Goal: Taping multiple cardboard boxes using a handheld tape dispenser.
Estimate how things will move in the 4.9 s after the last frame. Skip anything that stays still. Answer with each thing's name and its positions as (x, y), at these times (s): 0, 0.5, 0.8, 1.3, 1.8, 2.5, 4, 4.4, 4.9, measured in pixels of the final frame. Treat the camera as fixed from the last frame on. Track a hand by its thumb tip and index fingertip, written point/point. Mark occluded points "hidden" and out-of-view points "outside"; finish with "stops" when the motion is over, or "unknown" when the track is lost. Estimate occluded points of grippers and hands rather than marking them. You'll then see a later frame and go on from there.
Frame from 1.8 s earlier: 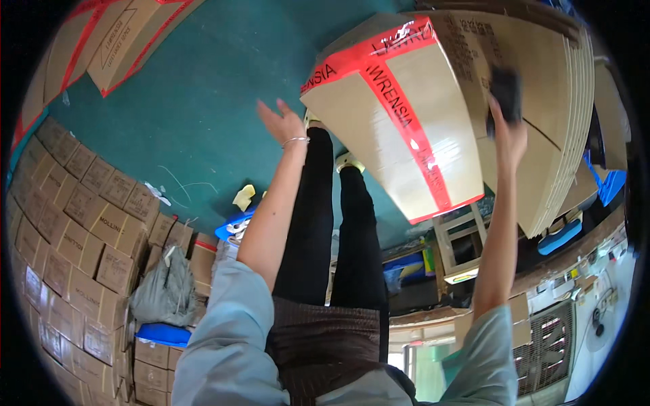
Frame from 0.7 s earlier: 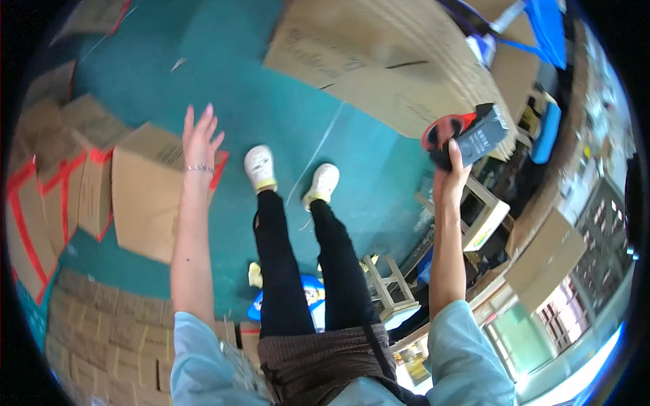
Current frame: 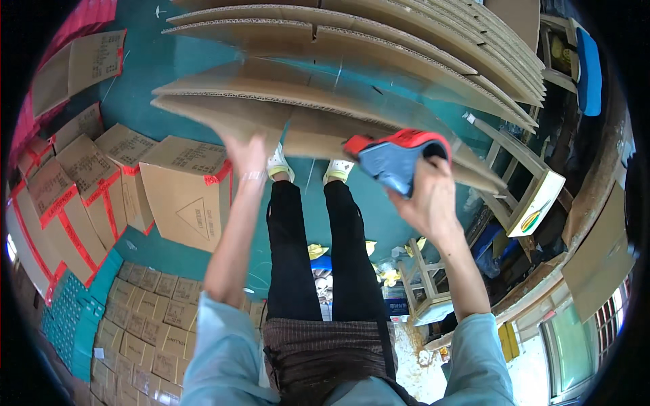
red and dark grey tape dispenser: (399, 159) (374, 160) (362, 135) (374, 126) (262, 160) (252, 148) (385, 228) (347, 204) (326, 215)
brown cardboard box: (315, 117) (293, 153) (286, 159) (278, 139) (291, 125) (293, 125) (293, 125) (307, 139) (265, 135)
left hand: (260, 132)/(214, 117) (229, 156)/(221, 119) (262, 215)/(241, 166) (276, 144)/(212, 145) (226, 140)/(222, 120) (184, 139)/(183, 137) (388, 182)/(389, 179) (377, 76)/(370, 67) (278, 223)/(284, 216)
right hand: (400, 187)/(410, 164) (356, 182)/(374, 169) (342, 158)/(365, 143) (362, 149)/(376, 126) (268, 189)/(283, 170) (251, 170)/(279, 157) (381, 251)/(390, 242) (350, 188)/(353, 204) (335, 246)/(349, 215)

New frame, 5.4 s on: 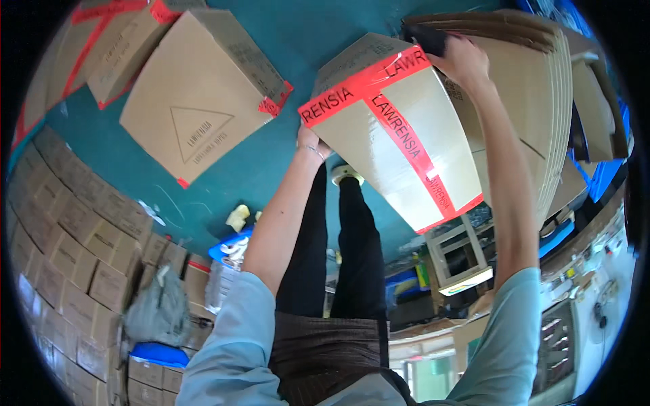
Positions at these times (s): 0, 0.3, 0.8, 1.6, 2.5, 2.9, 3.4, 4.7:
red and dark grey tape dispenser: (427, 40) (477, 188) (453, 237) (500, 206) (442, 206) (433, 210) (431, 208) (400, 154)
brown cardboard box: (396, 132) (383, 137) (284, 129) (143, 80) stops
brown cardboard box: (518, 112) (518, 112) (518, 112) (497, 142) (405, 180) (372, 164) (401, 156) (388, 147)
left hand: (318, 108)/(326, 104) (344, 100)/(321, 62) (84, 269)/(94, 229) (508, 121)/(461, 62) (343, 151)/(398, 114) (355, 234)/(387, 190) (395, 163)/(368, 118) (365, 67)/(341, 55)
right hand: (428, 55)/(448, 47) (464, 184)/(466, 194) (441, 248)/(436, 228) (486, 210)/(500, 212) (425, 210)/(432, 215) (423, 225)/(432, 219) (432, 218)/(444, 210) (395, 168)/(403, 178)

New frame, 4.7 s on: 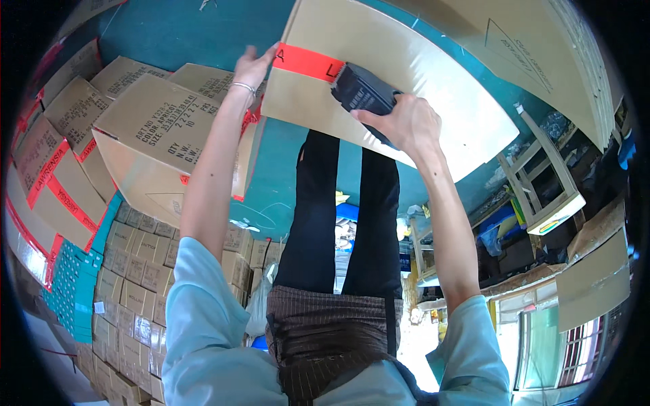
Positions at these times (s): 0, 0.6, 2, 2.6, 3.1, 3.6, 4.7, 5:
red and dark grey tape dispenser: (364, 95) (487, 173) (456, 220) (423, 185) (449, 174) outside (493, 158) (569, 86)
brown cardboard box: (386, 86) (370, 94) (381, 77) (381, 77) (381, 77) (381, 77) (99, 203) (102, 184)
left hand: (275, 41)/(263, 44) (276, 49)/(260, 42) (486, 218)/(480, 213) (511, 121)/(518, 105) (294, 225)/(295, 214) (259, 88)/(263, 84) (135, 268)/(144, 236) (198, 71)/(207, 61)
right hand: (359, 116)/(392, 118) (484, 186)/(494, 194) (449, 241)/(450, 227) (420, 188)/(409, 197) (467, 211)/(482, 165) outside (446, 189)/(460, 145) (557, 99)/(571, 92)

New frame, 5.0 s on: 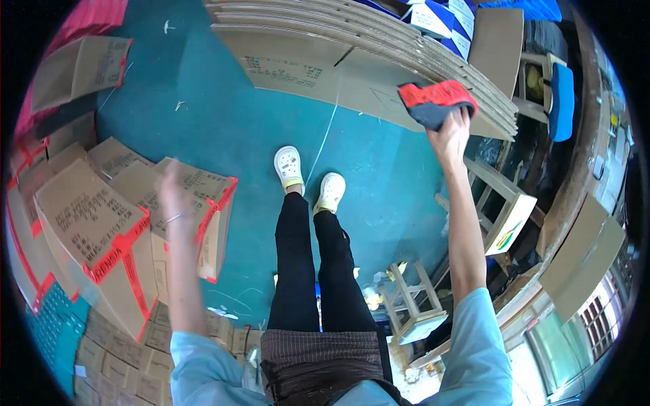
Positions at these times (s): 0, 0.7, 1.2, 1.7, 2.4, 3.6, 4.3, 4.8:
red and dark grey tape dispenser: (437, 104) (461, 166) (401, 151) (353, 163) (357, 179) (248, 155) (404, 195) (387, 247)
brown cardboard box: (345, 76) (316, 176) (320, 172) (302, 176) (306, 156) (302, 147) (301, 166) (293, 157)
left hand: (166, 167)/(172, 160) (220, 182)/(188, 130) (240, 148)/(254, 120) (261, 183)/(251, 145) (291, 170)/(230, 159) (203, 134)/(205, 138) (218, 140)/(202, 134) (397, 227)/(399, 223)
right hand: (430, 121)/(439, 108) (436, 180)/(451, 175) (389, 179)/(406, 166) (339, 185)/(357, 172) (360, 193)/(367, 173) (245, 170)/(278, 168) (394, 200)/(412, 207) (383, 267)/(392, 258)

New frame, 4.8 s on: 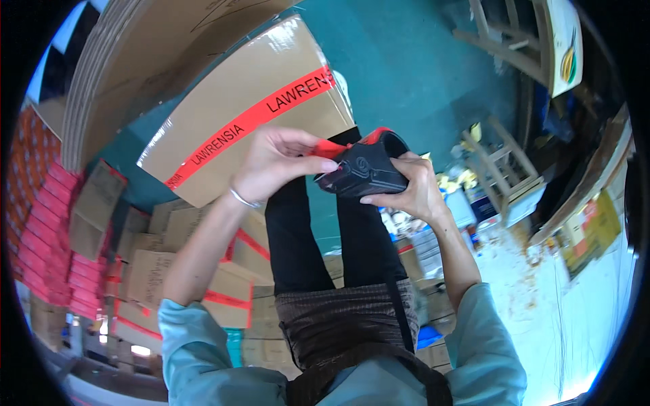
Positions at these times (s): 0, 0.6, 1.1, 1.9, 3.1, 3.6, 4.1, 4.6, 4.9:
red and dark grey tape dispenser: (366, 165) (370, 146) (161, 180) (380, 58) outside (229, 32) (334, 32) (266, 87) (184, 57)
brown cardboard box: (249, 117) (249, 117) (249, 117) (249, 84) (160, 337) stops
brown cardboard box: (162, 61) (162, 61) (162, 61) (162, 61) (162, 61) (198, 77) (227, 144) (256, 144) (214, 149)
left hand: (322, 156)/(326, 145) (299, 42)/(291, 20) (200, 277)/(195, 269) (175, 168)/(166, 169) (112, 261)/(101, 265) (141, 130)/(139, 154) (199, 205)/(161, 197) (249, 213)/(208, 188) (228, 179)/(176, 162)
right hand: (368, 197)/(382, 175) (361, 154)/(373, 164) (174, 198)/(160, 161) (342, 32)/(353, 38) (243, 34)/outside (268, 54)/(243, 28) (316, 98)/(329, 74) (278, 118)/(279, 87) (221, 119)/(214, 84)

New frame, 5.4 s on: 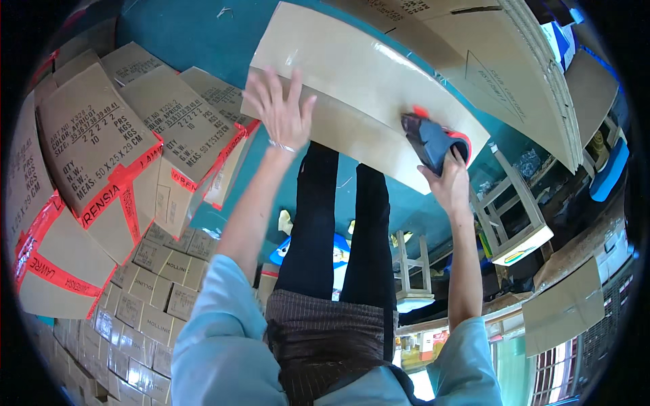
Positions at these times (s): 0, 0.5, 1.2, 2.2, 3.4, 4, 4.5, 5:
red and dark grey tape dispenser: (435, 141) (341, 110) (335, 100) (464, 191) (393, 229) (411, 226) outside (484, 117)
brown cardboard box: (366, 96) (361, 86) (368, 95) (365, 113) (368, 104) (368, 104) (368, 104) (359, 97)
left hand: (312, 98)/(281, 69) (299, 78)/(308, 67) (260, 57)/(244, 58) (398, 164)/(423, 154) (486, 96)/(482, 93) (421, 199)/(416, 196) (228, 148)/(232, 137) (290, 79)/(260, 61)
right hand: (418, 169)/(436, 150) (339, 139)/(356, 130) (324, 116)/(359, 124) (462, 205)/(474, 205) (395, 230)/(385, 232) (405, 240)/(409, 237) outside (464, 113)/(474, 122)

